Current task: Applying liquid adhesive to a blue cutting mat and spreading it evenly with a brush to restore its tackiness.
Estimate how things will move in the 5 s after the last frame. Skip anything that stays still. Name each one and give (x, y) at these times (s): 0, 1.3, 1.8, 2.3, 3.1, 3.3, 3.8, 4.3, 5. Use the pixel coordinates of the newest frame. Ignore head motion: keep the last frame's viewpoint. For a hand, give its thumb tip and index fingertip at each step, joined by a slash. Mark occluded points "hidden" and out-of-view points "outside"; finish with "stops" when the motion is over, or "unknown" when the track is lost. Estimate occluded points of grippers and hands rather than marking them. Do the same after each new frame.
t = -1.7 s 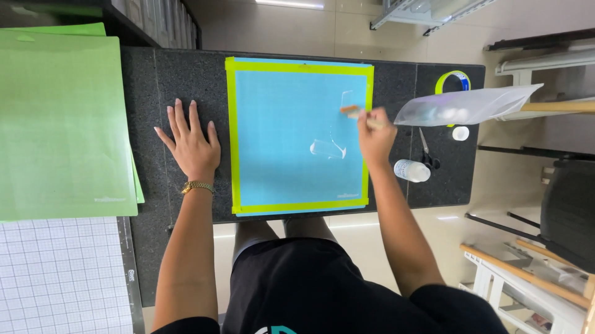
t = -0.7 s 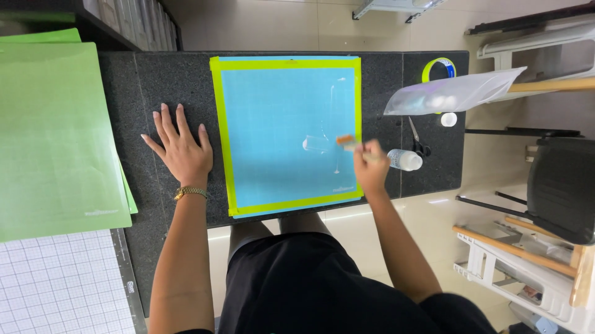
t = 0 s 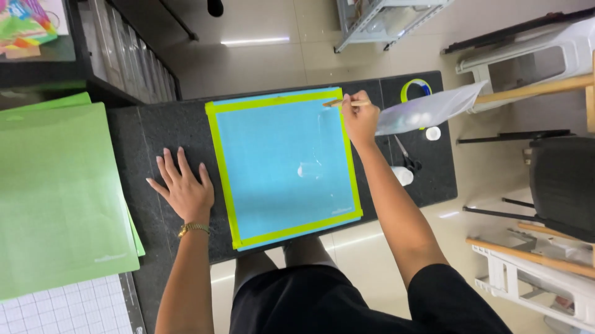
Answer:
wooden-handled brush with orange bristles: (347, 104) (361, 213) (369, 210) (275, 233) (273, 219) (347, 199) (245, 221) (356, 164) (295, 164)
right hand: (348, 96)/(348, 104) (364, 213)/(363, 221) (372, 202)/(368, 216) (271, 229)/(274, 240) (263, 210)/(269, 224) (353, 188)/(348, 202) (235, 211)/(245, 221) (352, 153)/(355, 164) (290, 157)/(292, 164)

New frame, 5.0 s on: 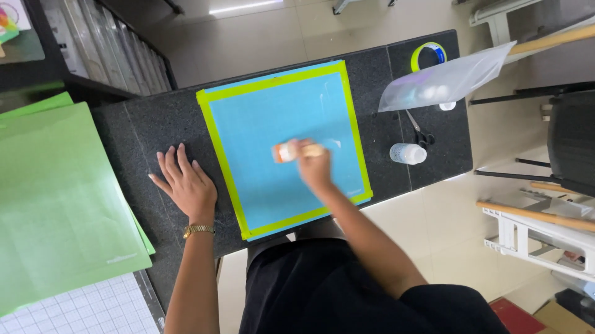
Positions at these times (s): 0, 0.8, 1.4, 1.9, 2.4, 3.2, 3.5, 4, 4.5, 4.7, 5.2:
wooden-handled brush with orange bristles: (297, 151) (344, 152) (349, 121) (354, 158) (297, 87) (247, 206) (260, 222) (229, 116) (347, 84) (372, 81) (324, 180)
left hand: (191, 159)/(181, 145) (191, 158)/(177, 143) (190, 159)/(177, 144) (196, 155)/(176, 139) (191, 146)/(179, 127) stops
right hand: (291, 144)/(295, 151) (348, 152)/(353, 163) (350, 118)/(357, 129) (352, 144)/(354, 169) (292, 81)/(299, 99) (243, 211)/(253, 216) (252, 223)/(270, 226) (218, 118)/(227, 116) (345, 65)/(340, 81) (364, 67)/(363, 76) (318, 183)/(324, 182)

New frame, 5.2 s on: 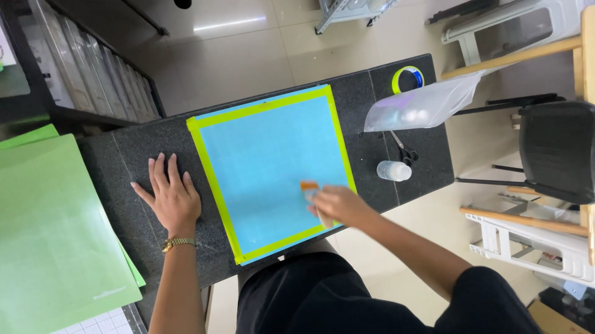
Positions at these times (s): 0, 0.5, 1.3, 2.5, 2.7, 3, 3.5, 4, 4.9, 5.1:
wooden-handled brush with orange bristles: (316, 202) (323, 113) (337, 171) (286, 247) (268, 248) (275, 249) (265, 251) (289, 240) (283, 239) (256, 264)
left hand: (183, 171)/(172, 156) (182, 172)/(171, 157) (182, 173)/(172, 157) (224, 247)/(206, 231) (235, 254)/(209, 230) (238, 261)/(211, 232) (239, 262)/(210, 233) (239, 261)/(211, 233) (240, 257)/(212, 232) (241, 257)/(211, 233)
right hand: (311, 205)/(316, 204) (313, 115)/(323, 125) (330, 175)/(333, 171) (274, 241)/(276, 242) (254, 245)/(258, 245) (261, 245)/(265, 250) (253, 246)/(257, 253) (280, 236)/(284, 243) (280, 234)/(283, 241) (242, 259)/(248, 262)

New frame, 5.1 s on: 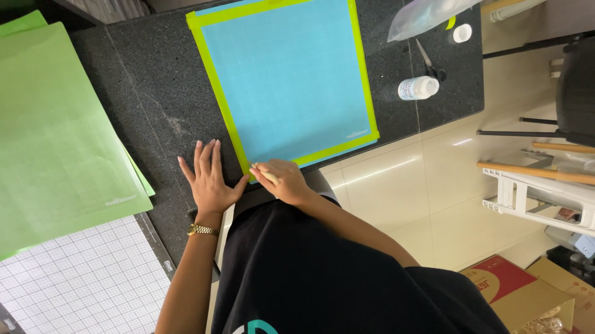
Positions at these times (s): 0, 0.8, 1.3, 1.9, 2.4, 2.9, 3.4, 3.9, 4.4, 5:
wooden-handled brush with orange bristles: (265, 173) (260, 160) (226, 31) (278, 163) (226, 13) (293, 157) (305, 162) (298, 64) (317, 11) outside
left hand: (251, 171)/(219, 142) (246, 172)/(213, 147) (247, 179)/(216, 152) (246, 178)/(215, 150) (247, 179)/(217, 152) (248, 179)/(218, 151) (223, 129)/(207, 107) (200, 46)/(196, 19) (197, 47)/(192, 18) (196, 44)/(190, 17)
right hand: (251, 168)/(258, 171) (248, 168)/(247, 162) (220, 41)/(217, 41) (278, 170)/(266, 162) (218, 15)/(213, 21) (292, 166)/(280, 158) (298, 162)/(292, 156) (293, 62)/(286, 62) (314, 2)/(312, 2) outside

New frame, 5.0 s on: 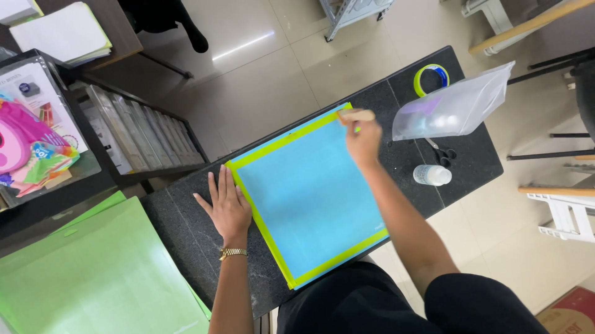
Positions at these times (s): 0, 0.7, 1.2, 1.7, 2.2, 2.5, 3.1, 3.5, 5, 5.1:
wooden-handled brush with orange bristles: (355, 116) (353, 123) (326, 204) (289, 228) (254, 169) (256, 167) (362, 126) (339, 171) (280, 171) (276, 163)
right hand: (349, 116)/(344, 118) (345, 121)/(341, 121) (324, 204)/(315, 208) (282, 226)/(279, 230) (246, 170)/(247, 166) (245, 167)/(248, 164) (351, 123)/(353, 124) (333, 170)/(330, 173) (278, 172)/(271, 175) (268, 160)/(265, 165)

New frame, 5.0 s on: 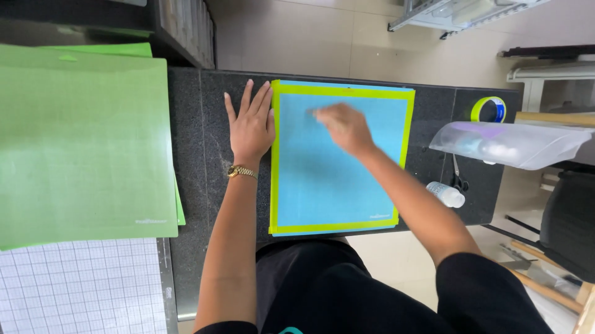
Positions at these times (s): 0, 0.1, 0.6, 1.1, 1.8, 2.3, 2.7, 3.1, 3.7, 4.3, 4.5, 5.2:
wooden-handled brush with orange bristles: (325, 117) (326, 106) (304, 215) (297, 115) (302, 230) (404, 223) (310, 229) (371, 212) (298, 203) (304, 177) (322, 173) (412, 142)
left hand: (270, 109)/(272, 89) (269, 108)/(271, 88) (269, 107)/(271, 87) (257, 113)/(271, 89) (260, 108)/(273, 88) stops
right hand: (323, 116)/(315, 116) (319, 100)/(315, 103) (299, 213)/(291, 213) (289, 113)/(286, 110) (295, 223)/(291, 215) (400, 217)/(403, 214) (310, 222)/(309, 221) (366, 211)/(357, 203) (295, 197)/(299, 188) (302, 169)/(303, 170) (319, 166)/(316, 163) (404, 141)/(399, 138)

